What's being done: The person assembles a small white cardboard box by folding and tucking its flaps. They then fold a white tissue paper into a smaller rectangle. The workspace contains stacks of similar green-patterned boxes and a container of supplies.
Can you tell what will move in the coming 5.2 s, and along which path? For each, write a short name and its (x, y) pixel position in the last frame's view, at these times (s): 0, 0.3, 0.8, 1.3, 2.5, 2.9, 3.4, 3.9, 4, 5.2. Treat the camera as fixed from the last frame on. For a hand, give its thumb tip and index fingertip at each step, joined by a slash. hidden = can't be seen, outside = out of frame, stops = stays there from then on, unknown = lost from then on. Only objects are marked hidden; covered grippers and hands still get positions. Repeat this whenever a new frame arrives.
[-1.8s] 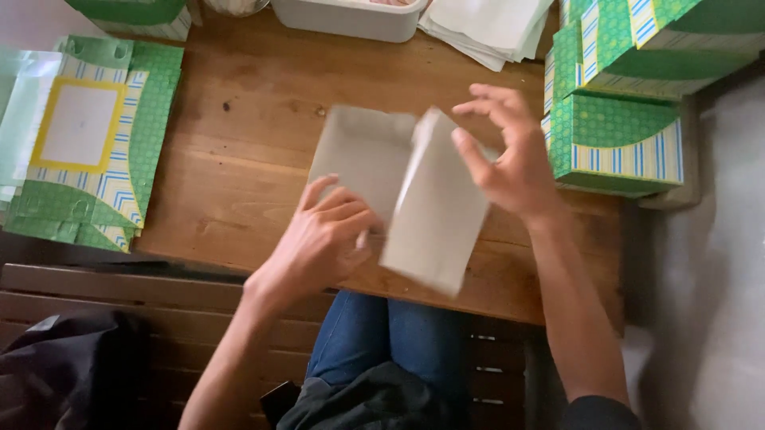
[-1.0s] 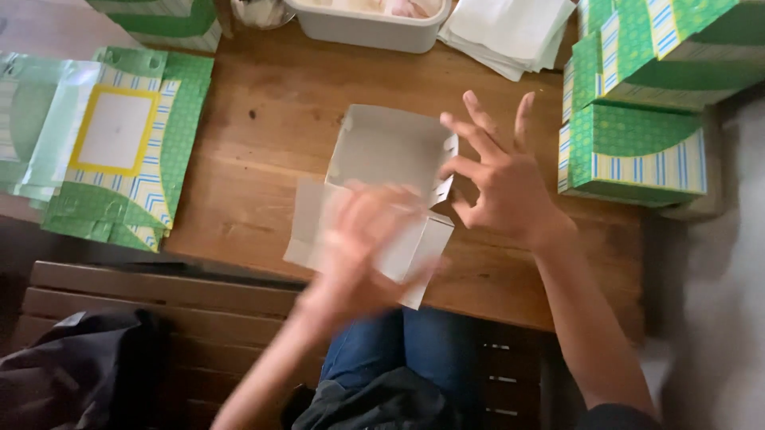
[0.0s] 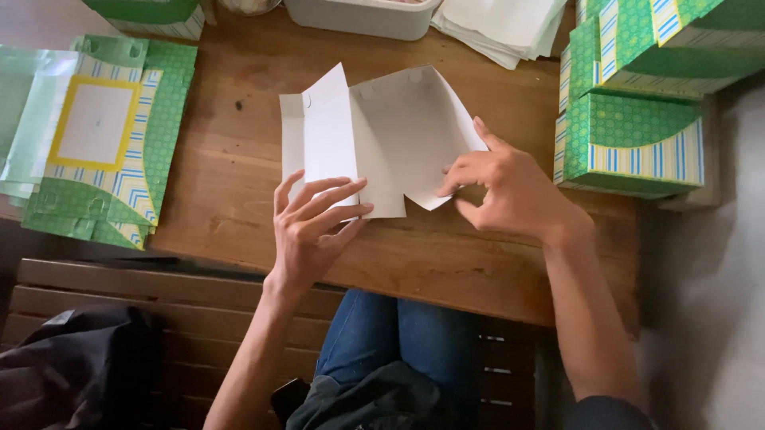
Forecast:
small cardboard box, green patterned outside and white inside: (380, 141) (377, 142) (371, 150) (365, 150) (371, 146) (364, 147) (365, 141) (383, 131) (382, 131) (378, 126)
left hand: (365, 214)/(369, 214) (370, 212)/(366, 208) (380, 232)/(386, 223) (386, 203)/(384, 199) (398, 197)/(391, 168) (369, 201)/(364, 203) (391, 189)/(391, 192) (394, 185)/(396, 187) (389, 185)/(396, 186) (389, 180)/(393, 173)
right hand: (453, 202)/(447, 200) (449, 214)/(441, 210) (448, 209)/(437, 204) (444, 215)/(435, 212) (435, 224)/(427, 198) (434, 224)/(427, 205) (427, 219)/(416, 206) (414, 202)/(406, 204) (412, 200)/(404, 202) (408, 179)/(403, 187)

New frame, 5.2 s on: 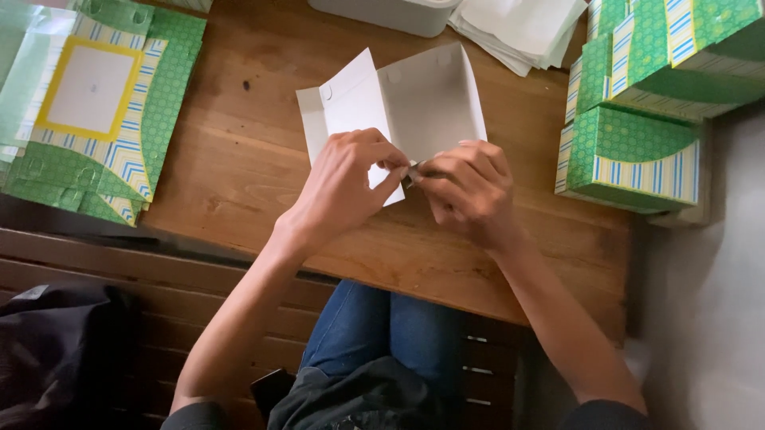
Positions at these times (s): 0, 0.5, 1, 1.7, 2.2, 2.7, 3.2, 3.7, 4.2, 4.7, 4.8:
small cardboard box, green patterned outside and white inside: (394, 117) (394, 117) (399, 125) (433, 160) (431, 155) (460, 108) (482, 98) (486, 84) (465, 82) (451, 88) (450, 88)
left hand: (401, 172)/(405, 166) (418, 191)/(414, 177) (417, 197)/(415, 194) (396, 211)/(408, 205) (361, 137)/(376, 107) (380, 73)/(393, 5) (488, 40)/outside (565, 102)/(578, 89) (504, 114)/(507, 108) (505, 127)/(509, 114) (505, 127)/(510, 115)
right hand: (419, 173)/(414, 180) (427, 184)/(431, 168) (438, 199)/(438, 189) (513, 117)/(512, 102) (508, 124)/(527, 87) (540, 113)/(577, 67) (572, 95)/(585, 86) (563, 96)/(567, 84) (551, 103)/(557, 90) (528, 118)/(532, 111) (527, 117)/(529, 110)

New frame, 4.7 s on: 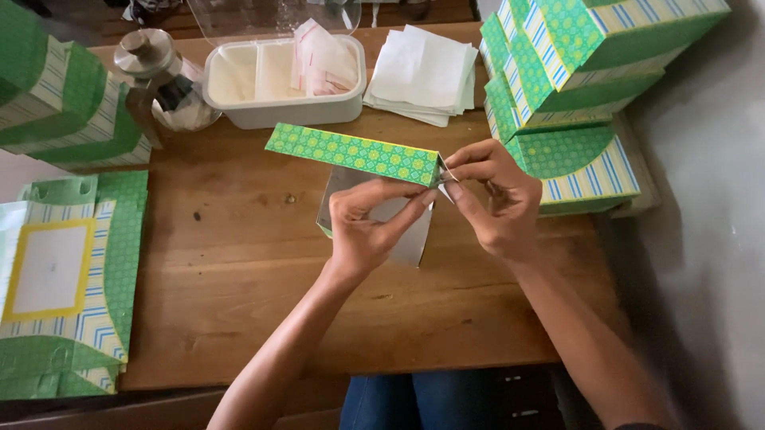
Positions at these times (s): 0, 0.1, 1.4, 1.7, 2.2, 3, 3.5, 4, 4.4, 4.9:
small cardboard box, green patterned outside and white inside: (368, 179) (367, 179) (364, 182) (362, 177) (359, 182) (407, 181) (401, 172) (447, 177) (450, 165) (452, 164)
left hand: (430, 195)/(427, 186) (429, 197)/(428, 187) (431, 197)/(428, 188) (427, 193)/(422, 185) (429, 194)/(423, 185) (332, 167)/(304, 153) (330, 161)/(323, 161) (397, 195)/(401, 204) (395, 182)/(402, 184) (393, 186)/(400, 188)
right hand: (446, 183)/(446, 176) (445, 182)/(444, 176) (439, 183)/(445, 180) (446, 182)/(450, 177) (435, 186)/(436, 183) (485, 138)/(490, 127) (493, 139)/(506, 119) (438, 214)/(431, 214) (435, 194)/(441, 203) (467, 173)/(470, 175)

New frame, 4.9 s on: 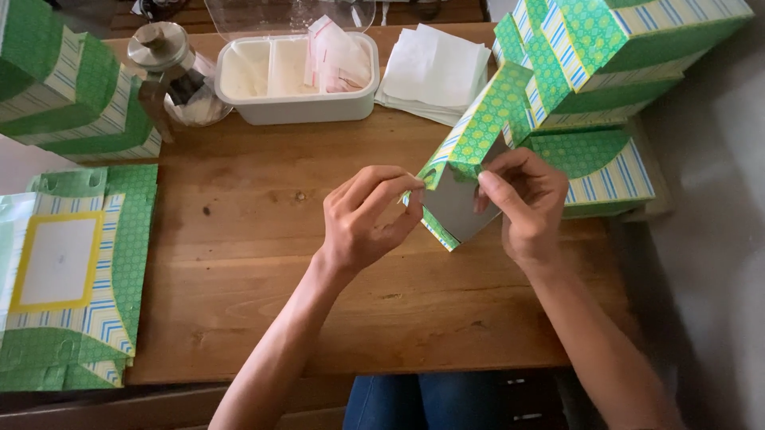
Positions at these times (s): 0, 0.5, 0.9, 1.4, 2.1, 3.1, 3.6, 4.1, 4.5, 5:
left hand: (409, 185)/(417, 187) (433, 199)/(431, 198) (432, 201)/(432, 197) (433, 203)/(434, 199) (429, 199)/(428, 198) (432, 194)/(434, 201) (435, 194)/(438, 197) (426, 191)/(433, 189) (429, 190)/(435, 193) (427, 192)/(434, 198)
right hand: (484, 174)/(485, 176) (454, 189)/(461, 187) (452, 185)/(459, 187) (453, 192)/(463, 192) (447, 196)/(458, 191) (450, 190)/(457, 183) (457, 181)/(466, 180) (445, 184)/(465, 176) (443, 187)/(459, 176) (444, 193)/(452, 184)

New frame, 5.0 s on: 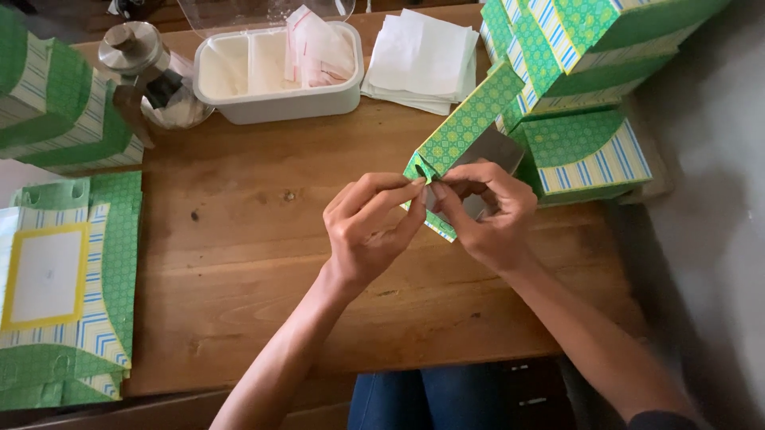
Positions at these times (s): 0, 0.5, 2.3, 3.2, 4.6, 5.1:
small cardboard box, green patterned outside and white inside: (464, 153) (464, 152) (383, 200) (343, 217) (232, 153) (208, 152)
left hand: (416, 187)/(423, 193) (419, 184)/(423, 191) (316, 169)/(329, 130) (284, 188)/(251, 130) (194, 149)/(186, 143) (167, 143)/(165, 141)
right hand: (434, 186)/(442, 177) (432, 189)/(430, 173) (669, 320)/(653, 279) (398, 167)/(433, 188) (385, 83)/(385, 69) (395, 83)/(395, 82)

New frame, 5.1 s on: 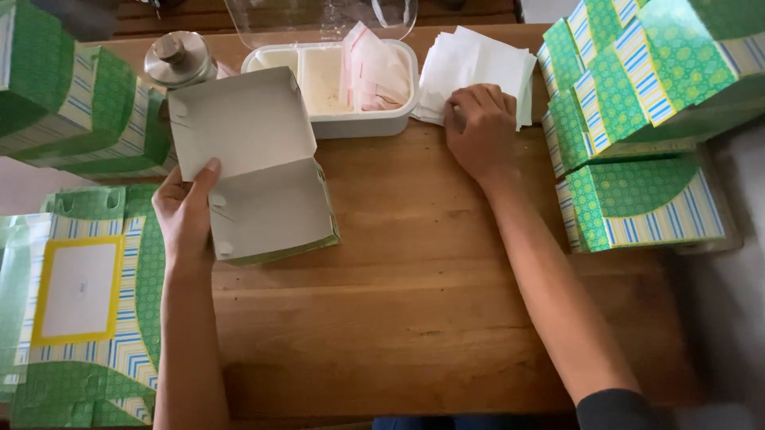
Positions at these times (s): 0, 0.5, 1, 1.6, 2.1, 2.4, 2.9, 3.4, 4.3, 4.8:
small cardboard box, green patterned outside and white inside: (253, 170) (268, 165) (269, 172) (269, 172) (269, 172) (269, 172) (269, 172) (269, 172) (270, 185) (496, 121)
white tissue paper sheet: (480, 69) (493, 58) (516, 135) (498, 364) (447, 409) (464, 346) (448, 377) (429, 373) (414, 378) (412, 340)
left hand: (214, 161)/(212, 158) (213, 159)/(201, 200) (155, 195)/(123, 189) outside/(425, 355) (420, 411)/(382, 343) (407, 393)/(371, 339) (345, 389)/(310, 344) (326, 406)/(300, 368) (311, 382)/(293, 357) (318, 314)/(304, 287)
right hand: (449, 106)/(449, 105) (563, 46)/(555, 46) (719, 57)/(699, 14) (569, 316)/(532, 304) (532, 356)/(495, 336) (571, 296)/(553, 291) (568, 293)/(562, 290) (565, 291)/(559, 291) (353, 214)/(357, 226) (580, 182)/(572, 213)

